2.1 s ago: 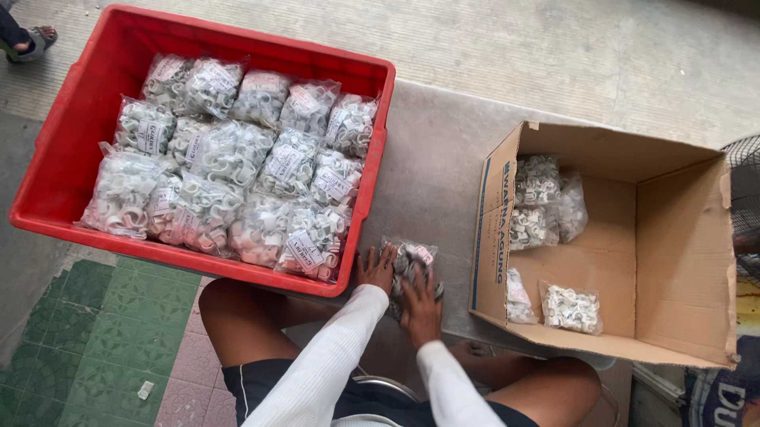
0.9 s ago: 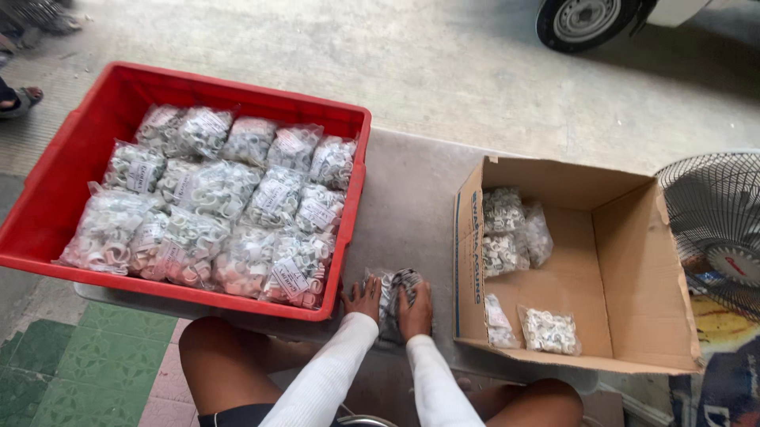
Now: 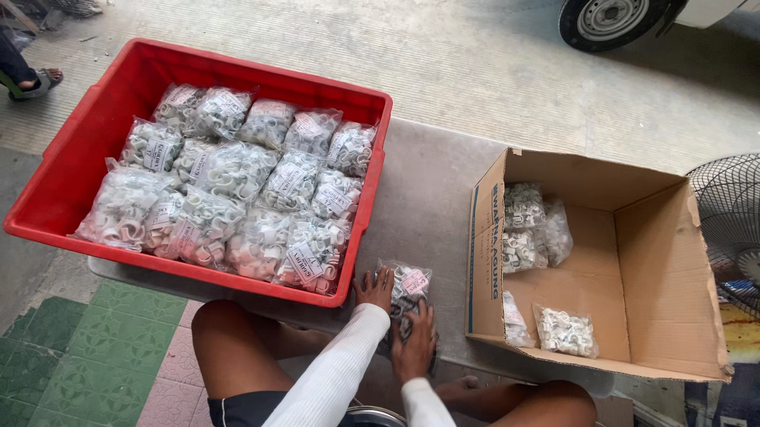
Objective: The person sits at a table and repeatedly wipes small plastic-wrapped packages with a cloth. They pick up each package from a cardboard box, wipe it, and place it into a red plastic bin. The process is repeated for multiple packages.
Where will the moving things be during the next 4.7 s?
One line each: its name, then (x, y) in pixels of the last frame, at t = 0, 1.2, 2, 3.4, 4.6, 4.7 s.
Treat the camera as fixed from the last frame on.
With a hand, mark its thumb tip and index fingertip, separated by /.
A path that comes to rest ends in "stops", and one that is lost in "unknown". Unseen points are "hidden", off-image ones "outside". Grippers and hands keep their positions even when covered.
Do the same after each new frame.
small clear plastic bag of white clips: (407, 288) (400, 287) (405, 283) (403, 299) (410, 272) (410, 274)
gray striped cloth: (405, 325) (413, 290) (412, 303) (415, 268) (412, 299) (408, 292)
left hand: (382, 294)/(391, 271) (383, 291)/(392, 270) (378, 293)/(389, 271) (401, 331)/(392, 270) (383, 288)/(386, 267) (379, 290)/(386, 280)
right hand: (393, 323)/(405, 314) (408, 278)/(414, 262) (395, 309)/(396, 285) (426, 269)/(436, 262) (411, 311)/(424, 292) (423, 297)/(434, 284)

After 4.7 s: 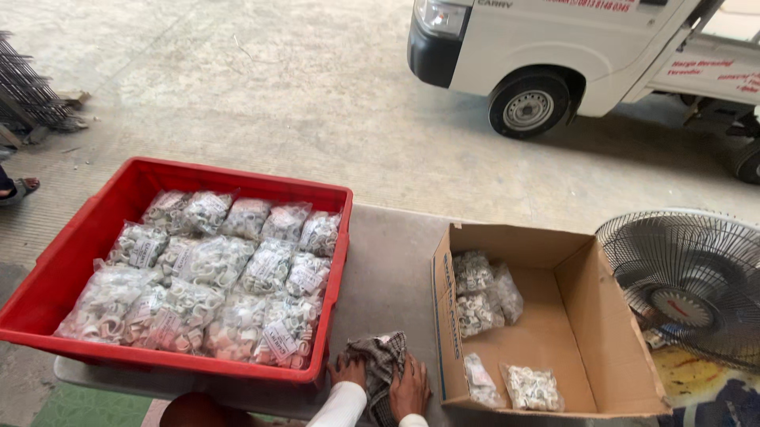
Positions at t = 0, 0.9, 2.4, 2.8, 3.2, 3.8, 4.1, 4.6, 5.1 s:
small clear plastic bag of white clips: (383, 347) (385, 369) (389, 370) (392, 368) (395, 365) (385, 367) (389, 368) (376, 377) (376, 373)
gray striped cloth: (381, 364) (390, 385) (375, 371) (387, 351) (374, 362) (374, 368) (375, 372) (417, 402) (389, 399)
left hand: (355, 367)/(360, 356) (362, 375)/(365, 367) (356, 378)/(361, 363) (355, 371)/(360, 356) (355, 379)/(359, 366) (354, 377)/(355, 369) (357, 376)/(357, 368) (354, 377)/(359, 362) (362, 410)/(359, 374)
right hand: (396, 367)/(405, 353) (394, 376)/(394, 357) (370, 414)/(368, 389) (386, 403)/(370, 371) (375, 371)/(387, 352) (369, 392)/(370, 367) (406, 415)/(387, 385) (411, 375)/(409, 367) (372, 423)/(376, 395)

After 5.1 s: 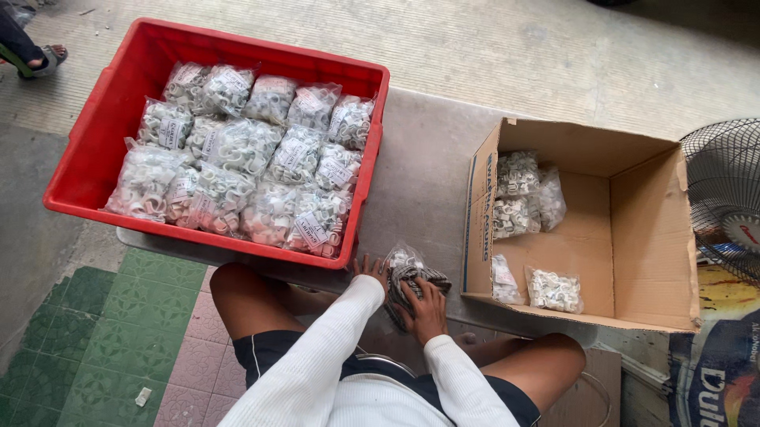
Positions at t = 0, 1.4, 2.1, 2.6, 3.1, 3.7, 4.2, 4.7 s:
small clear plastic bag of white clips: (403, 263) (397, 291) (404, 259) (397, 276) (399, 275) (407, 273) (403, 280) (403, 250)
gray striped cloth: (413, 288) (414, 267) (411, 277) (426, 264) (429, 274) (433, 276) (431, 278) (428, 286)
left hand: (387, 292)/(387, 263) (401, 312)/(389, 261) (387, 292)/(382, 269) (399, 316)/(388, 259) (398, 314)/(390, 259) (398, 290)/(399, 258) (399, 292)/(390, 255) (403, 272)/(402, 247)
right hand: (396, 306)/(402, 283) (419, 274)/(420, 259) (407, 303)/(402, 291) (422, 295)/(420, 277) (414, 293)/(418, 276) (444, 274)/(443, 267) (430, 290)/(429, 277) (433, 297)/(438, 291)

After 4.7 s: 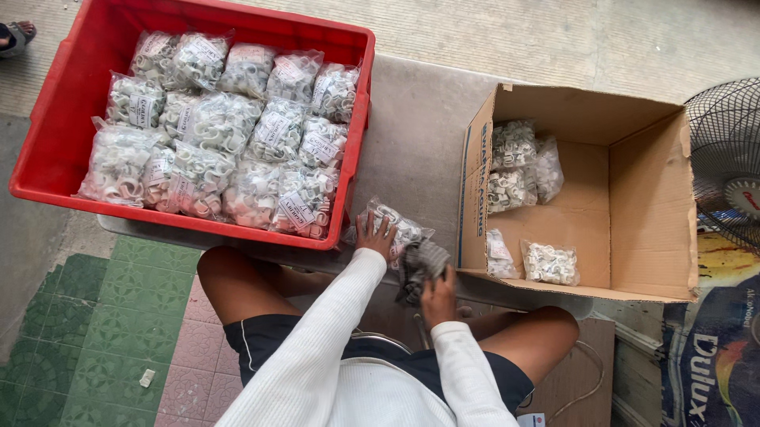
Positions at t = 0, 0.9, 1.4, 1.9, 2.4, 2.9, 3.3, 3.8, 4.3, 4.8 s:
small clear plastic bag of white clips: (395, 231) (389, 236) (391, 242) (395, 255) (381, 249) (386, 254) (394, 235) (392, 242) (386, 247) (391, 252)
gray striped cloth: (422, 267) (424, 244) (427, 233) (423, 276) (411, 238) (416, 230) (415, 256) (412, 266) (402, 258) (424, 242)
left hand: (396, 254)/(394, 228) (384, 248)/(392, 234) (387, 257)/(396, 241) (383, 268)/(373, 224) (373, 249)/(372, 222) (382, 275)/(376, 224) (404, 258)/(377, 206) (394, 265)/(383, 251) (382, 281)/(381, 233) (386, 285)/(383, 231)
right hand: (427, 279)/(431, 272) (413, 259)/(419, 250) (425, 239)/(430, 235) (418, 279)/(427, 270) (396, 250)/(400, 242) (399, 227)/(408, 239) (431, 241)/(427, 248) (418, 262)/(419, 255) (396, 265)/(399, 256) (413, 238)/(421, 236)

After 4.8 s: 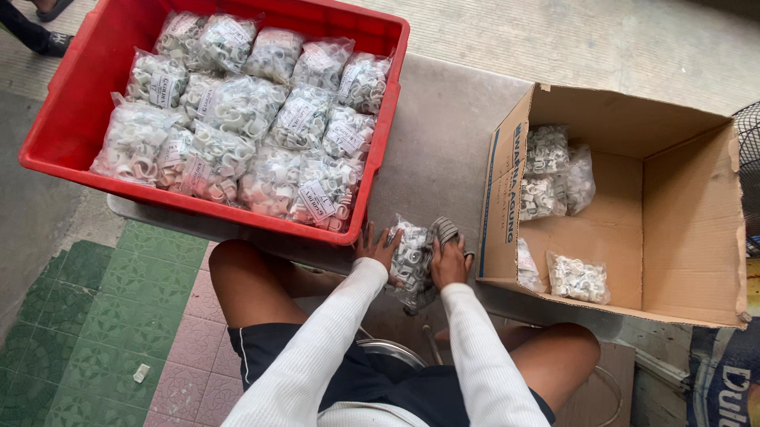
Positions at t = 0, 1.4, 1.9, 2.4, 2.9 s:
small clear plastic bag of white clips: (408, 254) (405, 262) (410, 250) (409, 259) (425, 255)
gray striped cloth: (444, 246) (435, 249) (431, 261) (435, 255) (441, 286)
left hand: (401, 289)/(401, 231) (391, 257)/(404, 231) (390, 257)/(401, 230) (395, 248)/(404, 231) (413, 236)/(412, 226)
right hand: (433, 241)/(441, 240) (422, 270)/(424, 268) (412, 287)/(416, 275) (429, 252)/(434, 256) (446, 287)/(450, 292)

